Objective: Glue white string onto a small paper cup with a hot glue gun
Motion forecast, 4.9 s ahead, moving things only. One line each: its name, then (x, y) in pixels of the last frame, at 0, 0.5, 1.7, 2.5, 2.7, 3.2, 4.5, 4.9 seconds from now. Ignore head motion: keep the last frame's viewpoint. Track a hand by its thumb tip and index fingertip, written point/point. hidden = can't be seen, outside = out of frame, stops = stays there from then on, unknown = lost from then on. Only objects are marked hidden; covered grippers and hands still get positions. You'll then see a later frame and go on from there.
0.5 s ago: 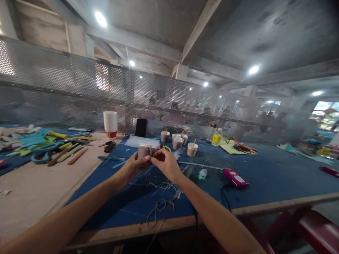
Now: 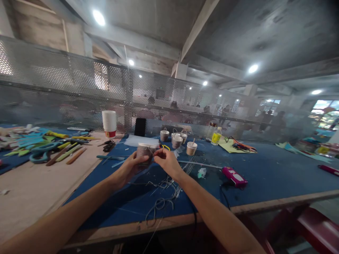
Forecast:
right hand: (154, 158)/(154, 155) (157, 150)/(157, 153) (158, 150)/(159, 153) (157, 151)/(159, 153) (158, 150)/(159, 153) (157, 150)/(158, 153) (153, 155)/(156, 155) (161, 152)/(160, 153)

